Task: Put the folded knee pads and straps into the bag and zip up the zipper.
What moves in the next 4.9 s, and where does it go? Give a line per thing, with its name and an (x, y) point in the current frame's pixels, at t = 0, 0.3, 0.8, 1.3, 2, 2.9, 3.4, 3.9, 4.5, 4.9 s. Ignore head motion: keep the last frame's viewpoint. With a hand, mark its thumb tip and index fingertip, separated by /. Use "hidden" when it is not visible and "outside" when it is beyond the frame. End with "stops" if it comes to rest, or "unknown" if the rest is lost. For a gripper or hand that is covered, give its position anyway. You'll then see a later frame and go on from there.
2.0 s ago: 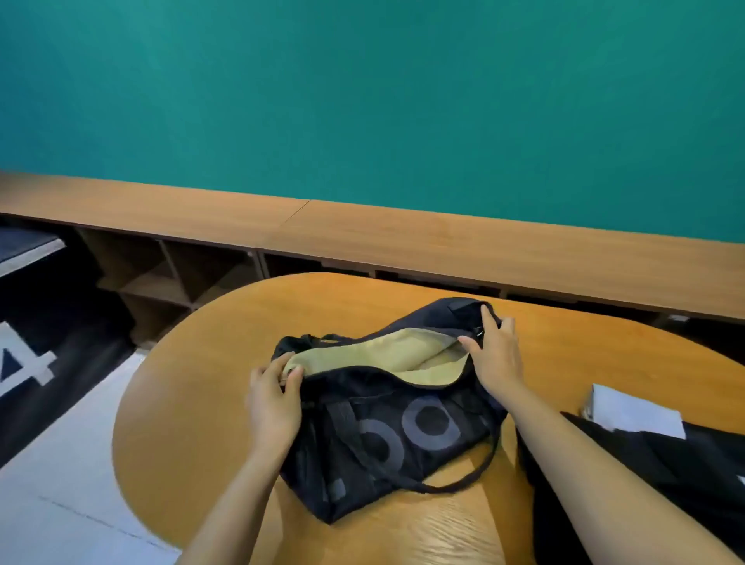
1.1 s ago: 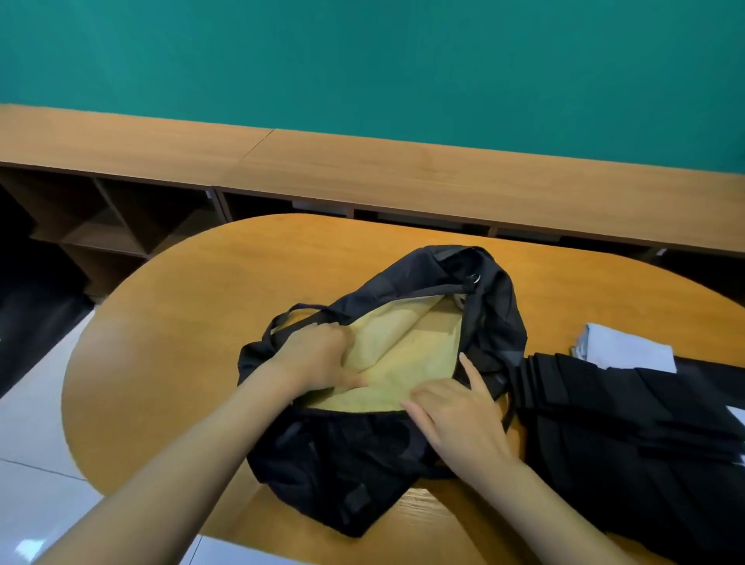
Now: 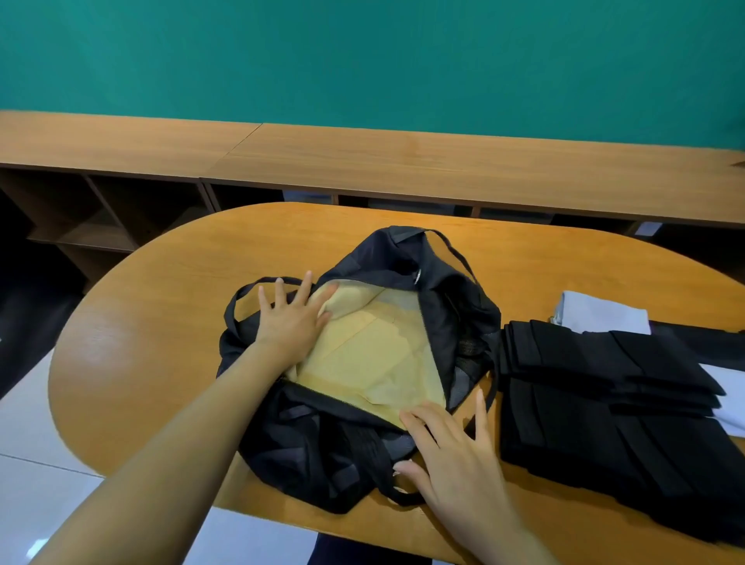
black duffel bag with yellow lining: (361, 367) (357, 366) (362, 370) (363, 366) (368, 382) (368, 382) (367, 376) (370, 376) (368, 379) (366, 373)
stack of folded black knee pads: (565, 433) (565, 433) (565, 433) (565, 433) (513, 459) (521, 491) (488, 374) (342, 346) (338, 343) (322, 338)
left hand: (329, 307)/(331, 276) (326, 301)/(327, 273) (318, 283)/(324, 260) (344, 306)/(333, 276) (499, 416)/(492, 360) (485, 465)/(455, 413) (336, 315)/(314, 274) (305, 302)/(296, 294) (298, 280)/(300, 295) (294, 272)/(292, 289)
right hand: (398, 448)/(407, 424) (375, 438)/(395, 417) (370, 472)/(378, 405) (408, 460)/(411, 395) (489, 488)/(500, 441) (488, 488)/(506, 452) (475, 369)/(485, 329) (342, 330)/(342, 287) (324, 382)/(327, 320) (334, 322)/(346, 288)

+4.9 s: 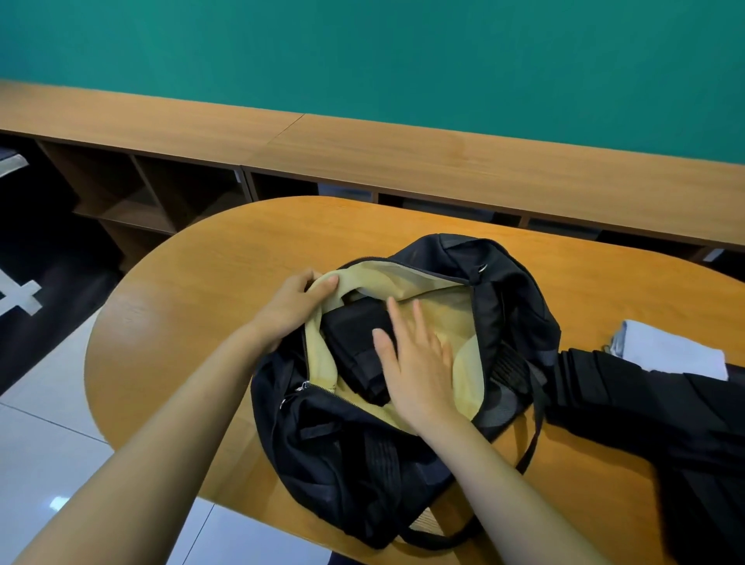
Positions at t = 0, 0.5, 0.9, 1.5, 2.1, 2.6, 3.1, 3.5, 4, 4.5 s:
stack of folded black knee pads: (361, 347) (338, 345) (342, 347) (335, 355) (346, 349) (319, 341) (325, 352) (304, 337) (334, 351) (337, 335)
left hand: (337, 274)/(332, 291) (322, 261)/(322, 281) (347, 287)/(346, 289) (340, 296)/(336, 295) (400, 366)/(347, 278) (355, 348)/(325, 275) (319, 313)/(286, 275) (261, 286)/(275, 279) (336, 317)/(312, 304) (354, 346)/(333, 283)
right hand: (377, 333)/(389, 296) (334, 340)/(348, 310) (340, 335)/(354, 311) (334, 342)/(343, 312) (403, 382)/(420, 367) (410, 389)/(422, 371) (386, 385)/(391, 347) (298, 374)/(287, 332) (374, 374)/(372, 338) (399, 403)/(402, 368)

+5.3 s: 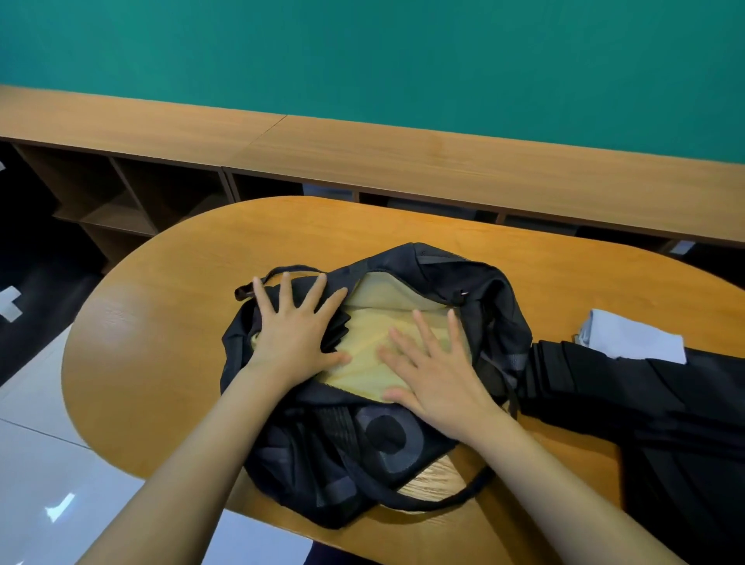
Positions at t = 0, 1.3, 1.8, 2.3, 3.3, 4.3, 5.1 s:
black duffel bag with yellow lining: (375, 382) (376, 400) stops
stack of folded black knee pads: (579, 382) (579, 382) (572, 392) (566, 400) (537, 450) (538, 459) (542, 463)
left hand: (353, 351)/(341, 281) (344, 346)/(331, 325) (348, 342)/(330, 330) (344, 343)/(329, 328) (567, 504)/(512, 403) (569, 540)/(513, 414) outside/(540, 402)
right hand: (380, 386)/(386, 350) (581, 358)/(572, 319) (550, 374)/(556, 343) (548, 390)/(565, 343) (524, 430)/(562, 395) (559, 507)/(571, 425) outside/(588, 434)

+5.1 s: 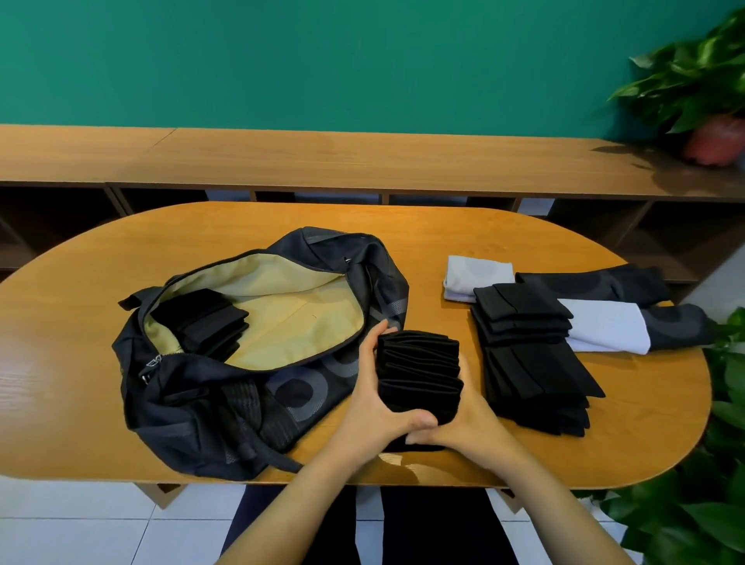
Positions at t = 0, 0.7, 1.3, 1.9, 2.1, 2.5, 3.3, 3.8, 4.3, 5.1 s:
black duffel bag with yellow lining: (262, 350) (262, 350) (262, 350) (284, 343) (276, 334) (273, 341) (270, 336) (277, 347) (265, 335) (262, 336)
stack of folded black knee pads: (418, 379) (417, 373) (350, 321) (263, 270) (253, 267) (245, 273) (253, 274) (263, 282) (249, 270) (247, 283)
left hand: (447, 410)/(390, 320) (436, 397)/(398, 330) (335, 306)/(318, 280) (201, 199)/(204, 210) (198, 196)/(205, 206) (229, 226)/(240, 222) (259, 253)/(236, 246) (283, 295)/(270, 244) (291, 273)/(269, 218) (286, 288)/(270, 235)
right hand: (398, 439)/(431, 337) (401, 398)/(425, 341) (346, 320)/(362, 298) (254, 270)/(275, 251) (241, 265)/(261, 251) (240, 269)/(265, 237) (287, 258)/(302, 226) (316, 277)/(322, 263) (302, 256)/(316, 242) (311, 270)/(313, 242)

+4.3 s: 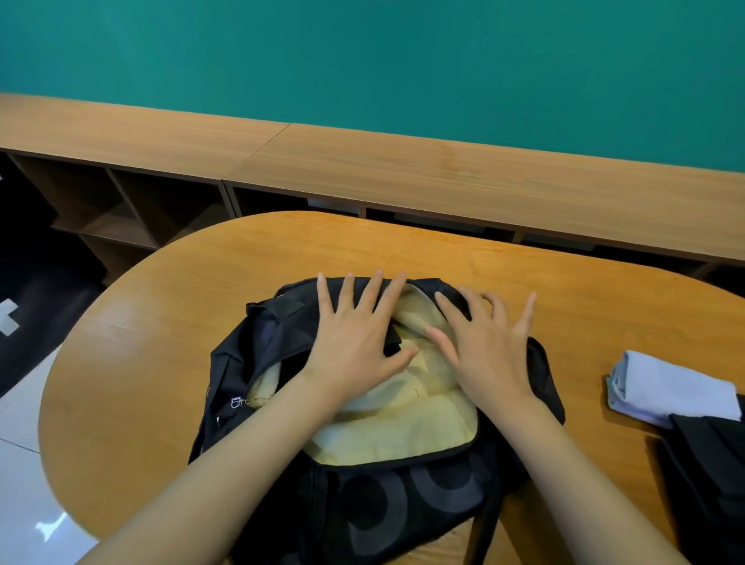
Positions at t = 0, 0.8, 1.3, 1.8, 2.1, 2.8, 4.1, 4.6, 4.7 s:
black duffel bag with yellow lining: (378, 425) (372, 421) (373, 424) (401, 453) (409, 464) stops
stack of folded black knee pads: (372, 338) (360, 343) (361, 349) (386, 366) (420, 373) (413, 377) stops
stack of folded black knee pads: (712, 452) (712, 452) (712, 452) (712, 452) (712, 452) (689, 433) (681, 417) (615, 361) (611, 370)
left hand: (418, 343)/(401, 269) (402, 353)/(391, 281) (397, 369)/(388, 299) (407, 357)/(393, 307) (458, 361)/(432, 309) outside/(713, 446) outside/(696, 433) outside/(673, 407) outside/(674, 411)
right hand: (432, 321)/(445, 298) (434, 332)/(439, 296) (433, 368)/(443, 336) (457, 468)/(453, 433) (568, 488)/(552, 435) outside outside outside outside

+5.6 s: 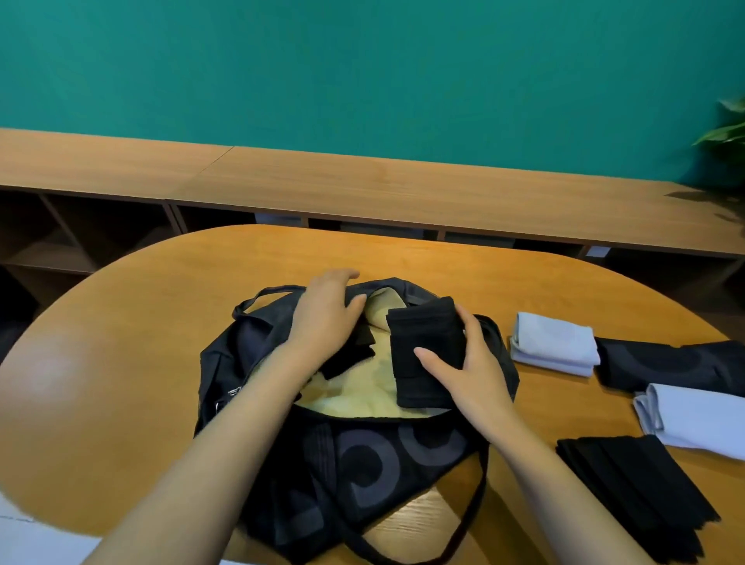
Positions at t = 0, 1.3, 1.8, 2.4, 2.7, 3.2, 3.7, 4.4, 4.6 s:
stack of folded black knee pads: (426, 353) (408, 340) (400, 330) (400, 333) (402, 339) (405, 336) (404, 327) (403, 327) (399, 321)
left hand: (363, 291)/(356, 265) (421, 377)/(409, 296) (415, 354)/(405, 285) (416, 371)/(393, 299) (418, 369)/(397, 302) (419, 370)/(412, 308) (420, 336)/(394, 283) (418, 358)/(418, 292) (403, 342)/(410, 284)
right hand: (415, 346)/(455, 297) (440, 343)/(451, 329) (450, 335)/(462, 332) (433, 280)/(435, 282) (435, 289)/(438, 292) (429, 381)/(442, 380) (434, 390)/(446, 383) (424, 391)/(439, 362) (425, 391)/(440, 366)

